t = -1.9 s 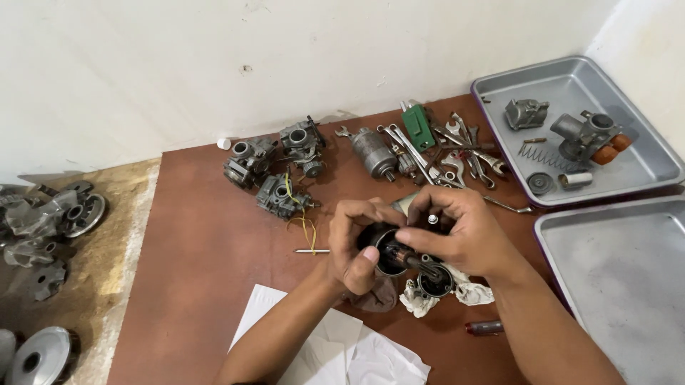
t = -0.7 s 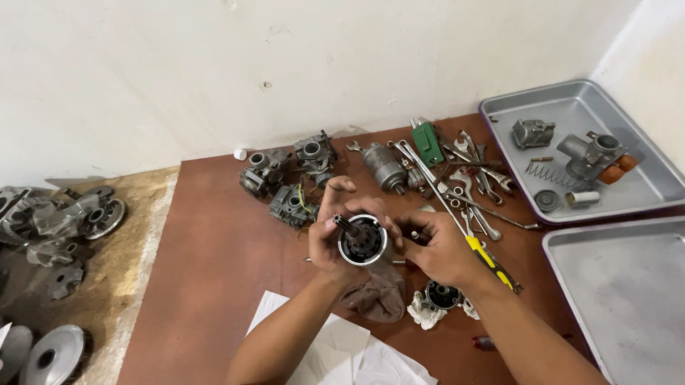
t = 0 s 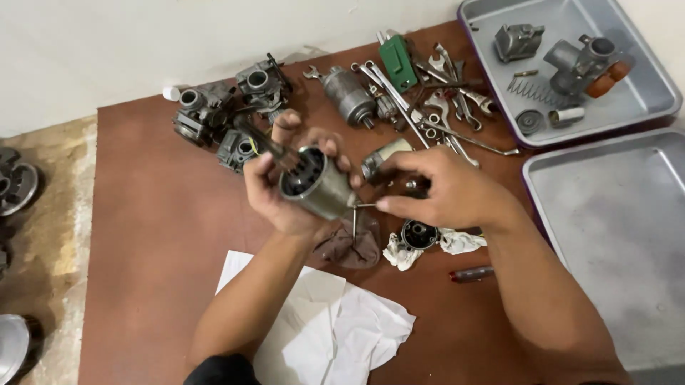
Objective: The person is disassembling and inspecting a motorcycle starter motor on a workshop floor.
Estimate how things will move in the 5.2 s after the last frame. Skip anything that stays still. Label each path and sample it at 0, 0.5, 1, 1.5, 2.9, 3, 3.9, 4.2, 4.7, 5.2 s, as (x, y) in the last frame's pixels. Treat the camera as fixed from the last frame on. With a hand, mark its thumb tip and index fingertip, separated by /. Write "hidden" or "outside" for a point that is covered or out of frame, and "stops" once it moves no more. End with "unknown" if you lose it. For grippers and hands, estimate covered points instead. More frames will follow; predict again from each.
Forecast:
cylindrical starter motor housing with armature: (318, 184) (305, 169) (309, 165) (304, 164) (334, 185) (331, 192) (328, 189) (328, 194) (328, 202) (330, 204)
cast aluminium starter motor end cap: (420, 233) (420, 233) (420, 233) (420, 233) (441, 152) (445, 148) (397, 154) (390, 160) (392, 163) (392, 173)
long thin steel bolt: (413, 185) (435, 180) (407, 218) (379, 256) stops
left hand: (265, 151)/(298, 121) (251, 141)/(288, 119) (261, 137)/(295, 118) (258, 135)/(292, 116) (295, 181)/(316, 142) (308, 197)/(318, 151) (285, 195)/(298, 142) (283, 201)/(298, 144) (301, 222)/(308, 163) (303, 220)/(305, 156)
right hand: (385, 207)/(377, 176) (427, 192)/(422, 179) (375, 238)/(358, 224) (415, 207)/(411, 184) (407, 174)/(428, 102) (411, 172)/(429, 126) (431, 146)/(394, 117) (420, 161)/(398, 122) (418, 179)/(400, 125) (414, 198)/(403, 131)

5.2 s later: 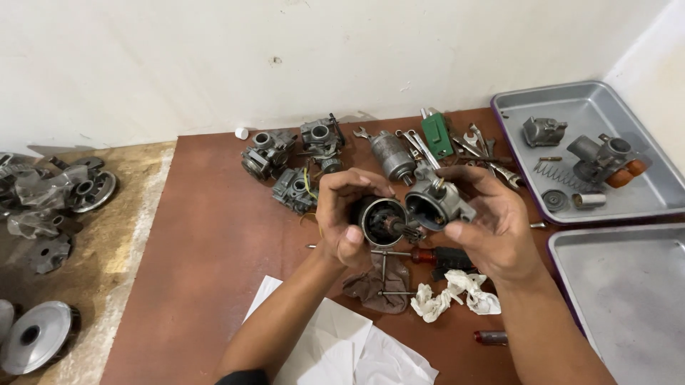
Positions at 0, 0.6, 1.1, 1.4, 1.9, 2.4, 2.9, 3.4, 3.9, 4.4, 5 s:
cylindrical starter motor housing with armature: (380, 220) (380, 214) (376, 214) (365, 212) (370, 222) (378, 229) (381, 226) (384, 214) (389, 216) (387, 213) (388, 210)
cast aluminium starter motor end cap: (433, 203) (451, 196) (452, 197) (449, 198) (446, 201) (441, 204) (436, 206) (441, 194) (445, 192) (434, 201) (432, 199)
left hand: (359, 228)/(362, 181) (364, 218)/(363, 176) (339, 209)/(354, 168) (319, 194)/(346, 158) (325, 203)/(354, 163) (338, 206)/(365, 169) (345, 203)/(371, 168) (362, 185)/(376, 162) (376, 193)/(380, 163) (370, 185)/(376, 159) (376, 185)/(374, 160)
right hand: (450, 226)/(445, 173) (471, 219)/(467, 165) (467, 221)/(470, 165) (464, 221)/(463, 167) (461, 224)/(458, 170) (455, 225)/(454, 171) (444, 236)/(454, 174) (446, 225)/(465, 169) (448, 228)/(473, 177) (435, 235)/(459, 189) (432, 227)/(456, 180)

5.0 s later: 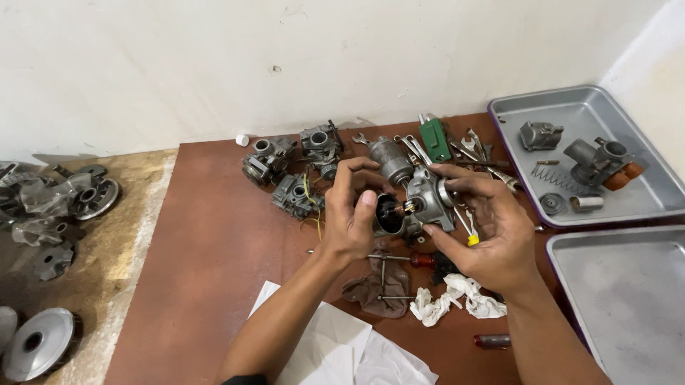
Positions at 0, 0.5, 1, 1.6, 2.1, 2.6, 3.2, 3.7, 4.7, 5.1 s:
cylindrical starter motor housing with armature: (385, 214) (384, 216) (381, 215) (383, 216) (383, 225) (395, 233) (413, 227) (418, 231) (407, 243) (409, 245)
cast aluminium starter motor end cap: (428, 202) (423, 207) (420, 204) (405, 213) (394, 206) (408, 203) (430, 190) (432, 193) (427, 219) (416, 234)
left hand: (373, 189)/(371, 164) (367, 189)/(371, 164) (364, 185)/(369, 164) (369, 189)/(371, 165) (354, 183)/(379, 170) (365, 188)/(387, 179) (373, 186)/(395, 167) (390, 197)/(403, 166) (381, 205)/(400, 181) (381, 222)/(399, 192)
right hand: (429, 230)/(451, 183) (418, 235)/(453, 187) (419, 233)/(441, 187) (404, 238)/(428, 177) (409, 249)/(425, 173) (439, 195)/(412, 185) (458, 171)/(411, 177) (454, 175)/(423, 178) (455, 203)/(417, 187) (440, 228)/(402, 211)

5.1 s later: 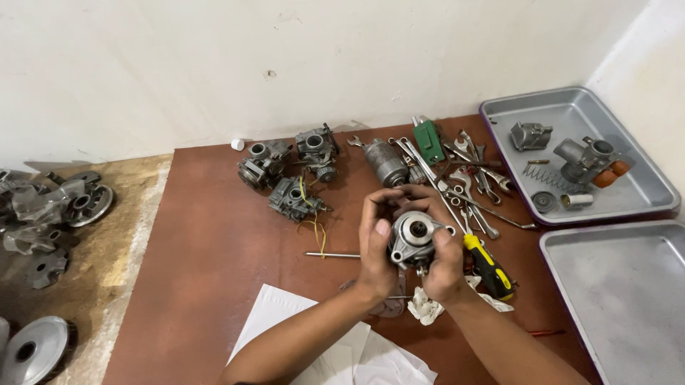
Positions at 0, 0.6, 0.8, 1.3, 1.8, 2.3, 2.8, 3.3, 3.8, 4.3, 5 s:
cylindrical starter motor housing with armature: (409, 248) (427, 247) (447, 257) (471, 271) (463, 285) (456, 278) (434, 270) (434, 280) (437, 288) (424, 263) (414, 243)
cast aluminium starter motor end cap: (415, 236) (460, 220) (477, 226) (497, 243) (483, 252) (470, 242) (436, 227) (427, 243) (431, 252) (416, 226) (405, 220)
left hand: (381, 225)/(398, 195) (362, 208)/(410, 187) (348, 198)/(396, 177) (396, 199)/(423, 198) (426, 219)/(445, 220) (428, 225)/(447, 223) (419, 215)/(437, 206) (413, 229)/(430, 212) (416, 238)/(433, 227) (398, 205)/(420, 214) (380, 201)/(416, 206)
right hand: (439, 231)/(401, 214) (500, 189)/(434, 198) (507, 196)/(447, 187) (515, 235)/(466, 232) (505, 233)/(456, 237) (497, 228)/(456, 232) (453, 200)/(429, 216) (437, 216)/(420, 226) (456, 224)/(432, 236) (433, 207)/(418, 214) (421, 204)/(410, 197)

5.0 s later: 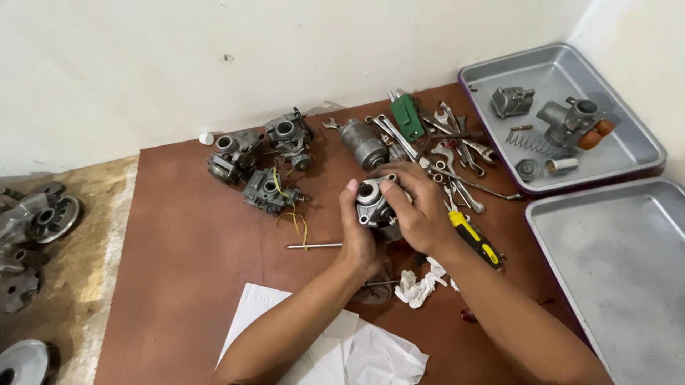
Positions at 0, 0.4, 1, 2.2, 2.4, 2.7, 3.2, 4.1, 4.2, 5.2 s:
cylindrical starter motor housing with armature: (386, 224) (386, 225) (389, 223) (391, 219) (392, 218) (407, 222) (405, 211) (390, 216) (390, 217) (382, 223)
cast aluminium starter motor end cap: (376, 202) (382, 213) (387, 207) (394, 202) (394, 197) (403, 192) (405, 175) (393, 172) (394, 173) (384, 183)
left hand: (349, 185)/(387, 186) (361, 194)/(375, 173) (370, 189)/(376, 183) (379, 176)/(383, 179) (379, 171)/(389, 175) (379, 175)/(409, 182) (361, 169)/(404, 165) (369, 185)/(417, 199) (370, 184)/(414, 194) (399, 213)/(394, 187)
right hand: (386, 184)/(377, 178) (396, 197)/(371, 191) (397, 193)/(383, 181) (404, 179)/(388, 175) (406, 176)/(390, 173) (405, 174)/(393, 157) (414, 148)/(392, 153) (415, 164)/(400, 155) (412, 165)/(398, 157) (400, 184)/(396, 172)

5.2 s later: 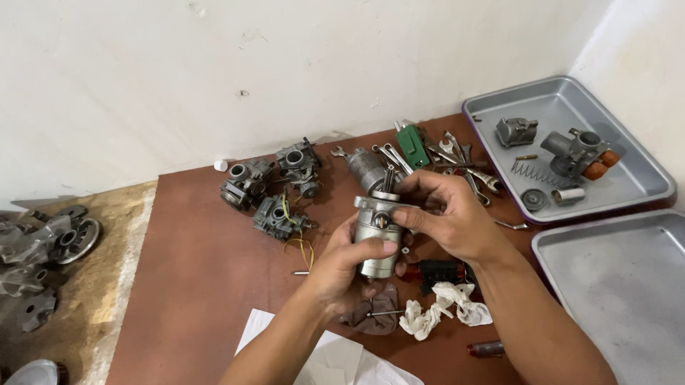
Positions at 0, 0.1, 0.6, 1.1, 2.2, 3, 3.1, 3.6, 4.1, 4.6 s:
cylindrical starter motor housing with armature: (377, 255) (376, 255) (377, 258) (375, 233) (383, 240) (376, 233) (375, 233) (376, 237) (377, 239) (370, 233)
left hand: (393, 245)/(391, 218) (392, 243)/(391, 218) (389, 251)/(395, 214) (394, 248)/(338, 167) (405, 263)/(377, 183) (385, 248)/(337, 169) (385, 248)/(337, 170) (394, 253)/(349, 175) (398, 258)/(346, 177) (379, 247)/(328, 163)
right hand: (396, 216)/(393, 203) (396, 214)/(393, 205) (406, 213)/(390, 192) (391, 213)/(381, 190) (411, 225)/(387, 203) (381, 220)/(396, 214) (381, 221)/(393, 216) (390, 225)/(378, 200) (394, 229)/(378, 200) (399, 218)/(383, 196)

